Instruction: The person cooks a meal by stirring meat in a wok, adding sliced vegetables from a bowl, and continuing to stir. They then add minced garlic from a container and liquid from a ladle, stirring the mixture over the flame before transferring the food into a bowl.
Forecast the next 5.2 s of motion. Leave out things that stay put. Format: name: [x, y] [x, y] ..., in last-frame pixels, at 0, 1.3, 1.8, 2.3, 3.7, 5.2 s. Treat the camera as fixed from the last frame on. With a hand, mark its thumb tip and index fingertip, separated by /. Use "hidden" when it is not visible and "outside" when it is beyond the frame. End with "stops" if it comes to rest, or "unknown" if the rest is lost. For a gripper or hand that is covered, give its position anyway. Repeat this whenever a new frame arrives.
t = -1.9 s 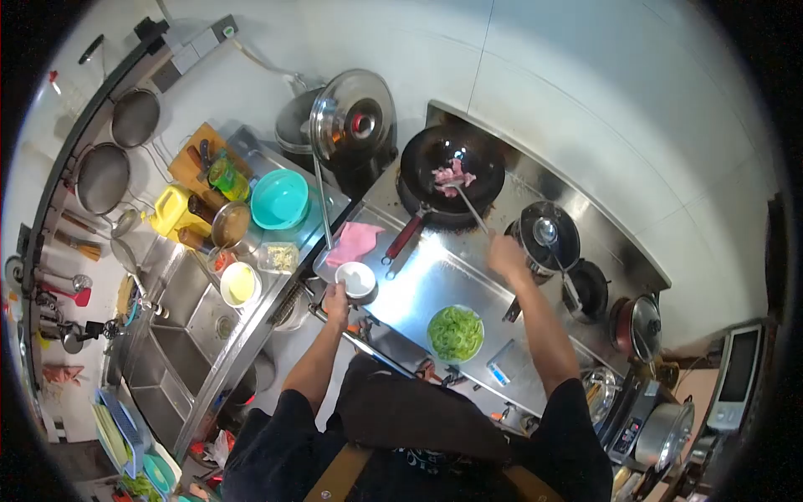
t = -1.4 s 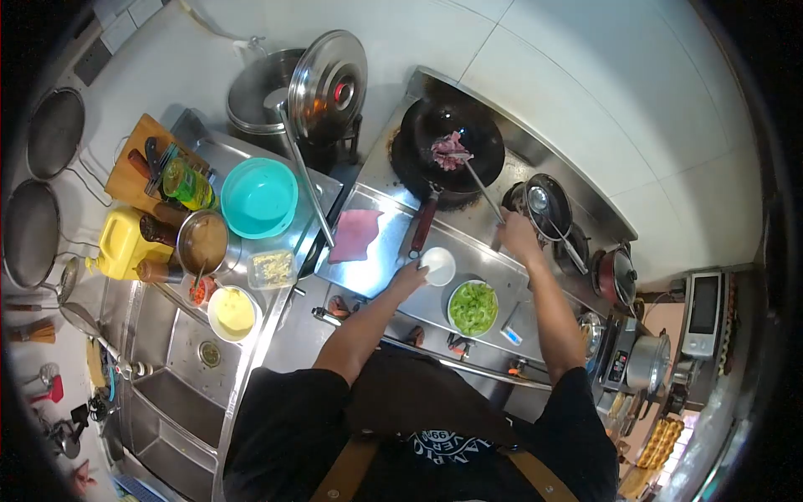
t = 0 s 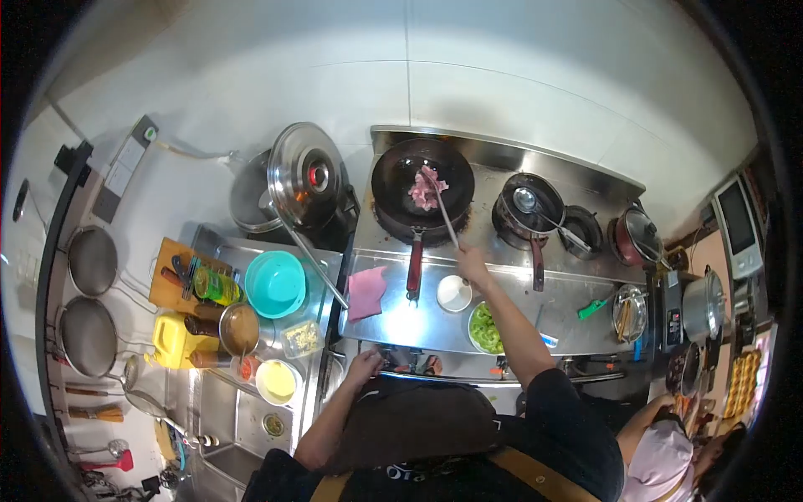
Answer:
long metal spatula: [443, 210] [437, 221] [436, 216] [431, 226] [436, 210] [430, 203]
pink meat slices: [427, 190] [426, 200] [413, 196] [406, 197] [401, 195] [395, 191]
left hand: [379, 356]/[381, 357] [353, 371]/[355, 371] [347, 368]/[348, 362] [352, 375]/[353, 369] [358, 377]/[360, 372] [359, 377]/[360, 374]
right hand: [458, 252]/[454, 253] [452, 257]/[454, 256] [461, 246]/[463, 246] [465, 247]/[468, 246] [455, 242]/[452, 246] [458, 240]/[459, 232]

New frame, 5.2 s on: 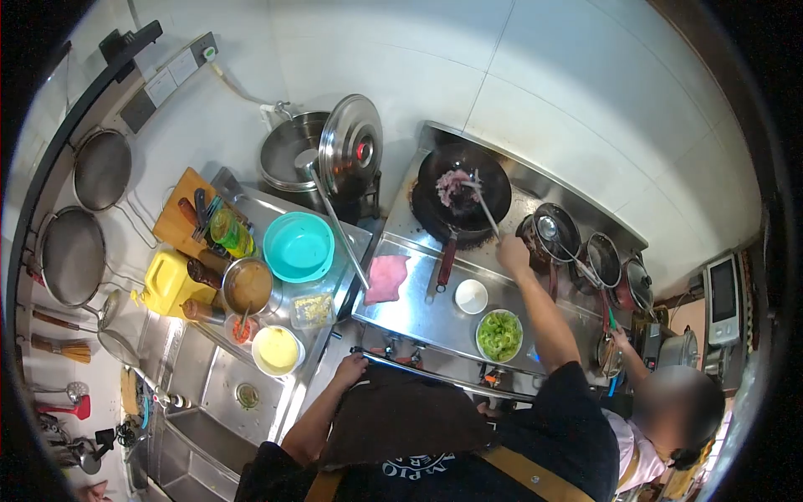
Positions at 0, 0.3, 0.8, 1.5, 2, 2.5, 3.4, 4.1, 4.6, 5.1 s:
long metal spatula: [484, 207] [473, 209] [479, 222] [480, 223] [490, 227] [488, 219] [485, 219] [493, 205] [486, 221] [488, 217]
pink meat slices: [454, 187] [453, 194] [459, 199] [451, 204] [452, 207] [456, 203] stops
left hand: [367, 361]/[365, 358] [363, 362]/[363, 359] [377, 361]/[377, 356] [394, 366]/[393, 360] [384, 374]/[382, 368] [371, 370]/[370, 370] [348, 385]/[345, 383] stops
right hand: [502, 247]/[503, 240] [499, 249]/[498, 237] [500, 260]/[500, 254] [502, 264]/[502, 256] [497, 254]/[496, 252] [497, 258]/[497, 259] [490, 258]/[492, 257] [509, 237]/[508, 236] [501, 254]/[503, 255] [501, 252]/[503, 249]

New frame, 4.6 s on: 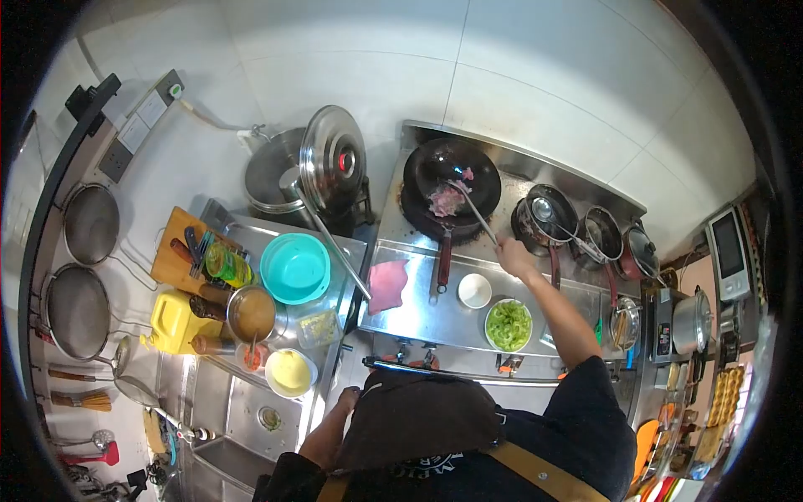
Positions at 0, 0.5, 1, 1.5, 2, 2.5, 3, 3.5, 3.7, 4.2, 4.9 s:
long metal spatula: [477, 215] [478, 210] [473, 210] [472, 208] [477, 223] [471, 205] [501, 197] [499, 207] [497, 212] [477, 194] [477, 185]
pink meat slices: [449, 198] [446, 199] [448, 197] [449, 196] [444, 199] [446, 187] [450, 198] [443, 199] [444, 197] [435, 176] [443, 173]
right hand: [496, 246]/[499, 247] [496, 244]/[498, 241] [494, 243]/[493, 238] [492, 241]/[493, 236] [515, 237]/[514, 236] [498, 231]/[500, 225] [524, 200]/[526, 204] [539, 197]/[544, 200] [534, 211]/[537, 216] [504, 219]/[505, 215] [496, 218]/[498, 214]

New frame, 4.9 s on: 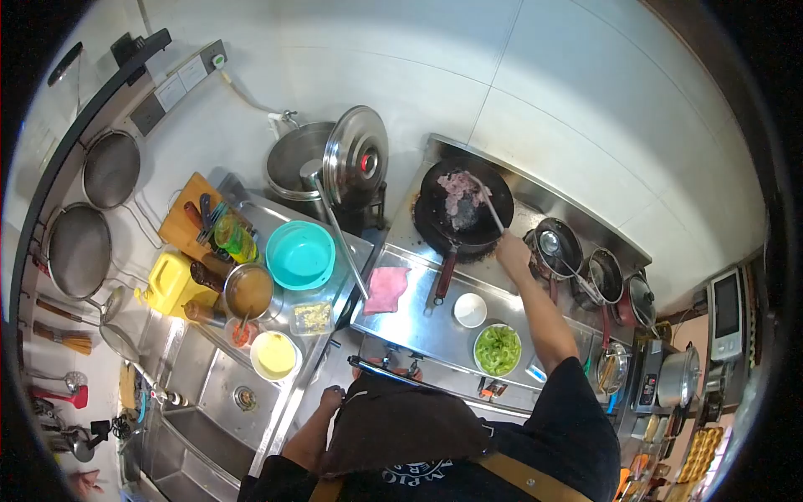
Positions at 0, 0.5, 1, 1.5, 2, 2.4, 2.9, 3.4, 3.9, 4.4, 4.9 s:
long metal spatula: [491, 207] [501, 227] [495, 228] [478, 234] [488, 240] [477, 201] [496, 242] [482, 222] [490, 240] [495, 233] [484, 234]
pink meat slices: [460, 190] [464, 212] [458, 215] [457, 218] [454, 214] [457, 193] [459, 215] [456, 197] [451, 211] stops
right hand: [503, 242]/[506, 239] [523, 262]/[523, 256] [513, 269]/[512, 261] [496, 268]/[495, 260] [513, 261]/[511, 254] [485, 235]/[485, 234] [528, 264]/[528, 259] [502, 256]/[502, 253] [515, 271]/[515, 264] [520, 261]/[518, 257] [502, 259]/[505, 256]

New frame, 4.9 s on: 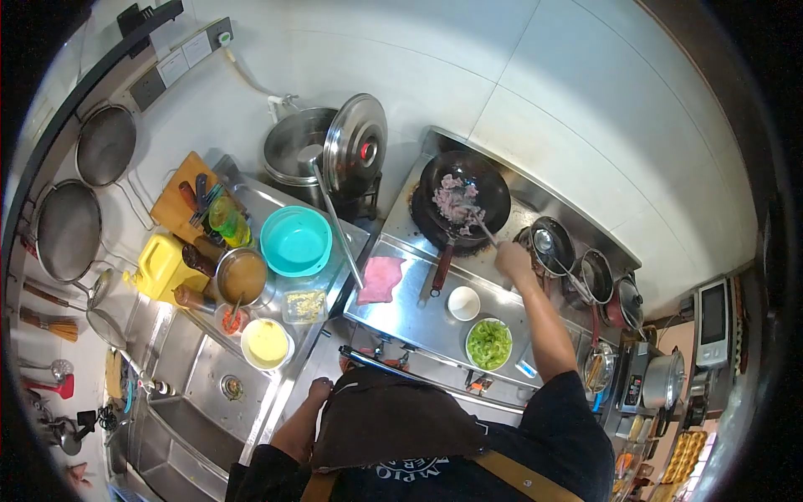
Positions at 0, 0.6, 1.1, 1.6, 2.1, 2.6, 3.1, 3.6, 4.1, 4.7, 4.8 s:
long metal spatula: [484, 228] [502, 237] [480, 223] [482, 222] [483, 219] [483, 223] [494, 223] [495, 226] [493, 222] [516, 232] [517, 229]
left hand: [333, 386]/[332, 386] [332, 388]/[330, 389] [334, 383]/[332, 385] [334, 383]/[333, 385] [333, 386]/[331, 388] [334, 381]/[334, 383] [331, 388]/[330, 390] [333, 382]/[332, 382] [383, 364]/[384, 363] [389, 364]/[390, 364] [390, 364]/[390, 364]
right hand: [501, 254]/[503, 251] [533, 258]/[532, 254] [507, 249]/[505, 240] [513, 247]/[513, 244] [509, 250]/[508, 244] [506, 249]/[508, 247] [514, 248]/[512, 243] [514, 256]/[513, 251] [510, 264]/[513, 254] [535, 254]/[533, 256] [539, 246]/[538, 248]

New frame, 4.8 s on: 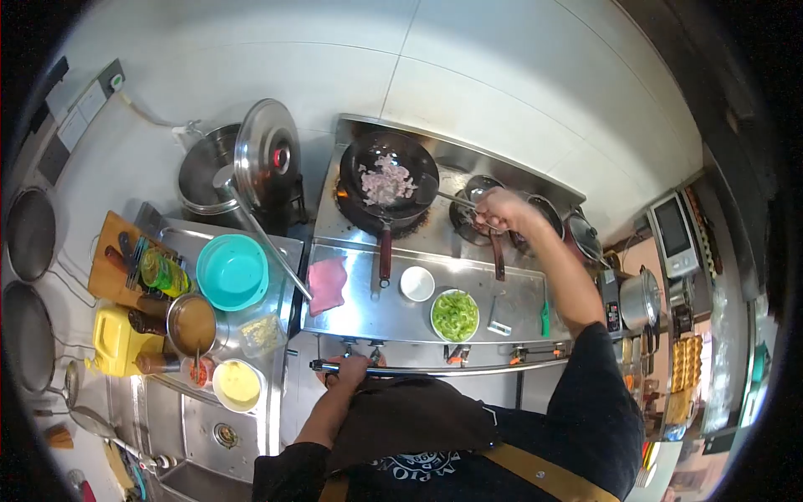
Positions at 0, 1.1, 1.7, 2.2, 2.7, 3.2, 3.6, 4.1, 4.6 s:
long metal spatula: [450, 197] [431, 213] [422, 199] [402, 200] [403, 211] [406, 202] [398, 196] [428, 209] [471, 209]
pink meat slices: [386, 181] [390, 194] [382, 187] [376, 187] [376, 184] [370, 184] [379, 181] [399, 178] [418, 180]
brown sauce squeeze bottle: [157, 363] [157, 363] [157, 363] [157, 363] [157, 363] [157, 364] [146, 366] [210, 279] [307, 184]
left hand: [363, 365]/[364, 365] [334, 388]/[330, 378] [326, 376]/[321, 366] [236, 361]/[236, 360] [161, 368]/[158, 365] [154, 359]/[139, 366] [145, 359]/[130, 366] [281, 241]/[257, 222] [361, 184]/[354, 177]
right hand: [479, 209]/[478, 211] [472, 225]/[462, 220] [451, 230]/[448, 223] [427, 233]/[422, 221] [436, 244]/[436, 238] [429, 238]/[429, 229] [420, 232]/[420, 223] [455, 246]/[448, 235] [488, 253]/[483, 238]

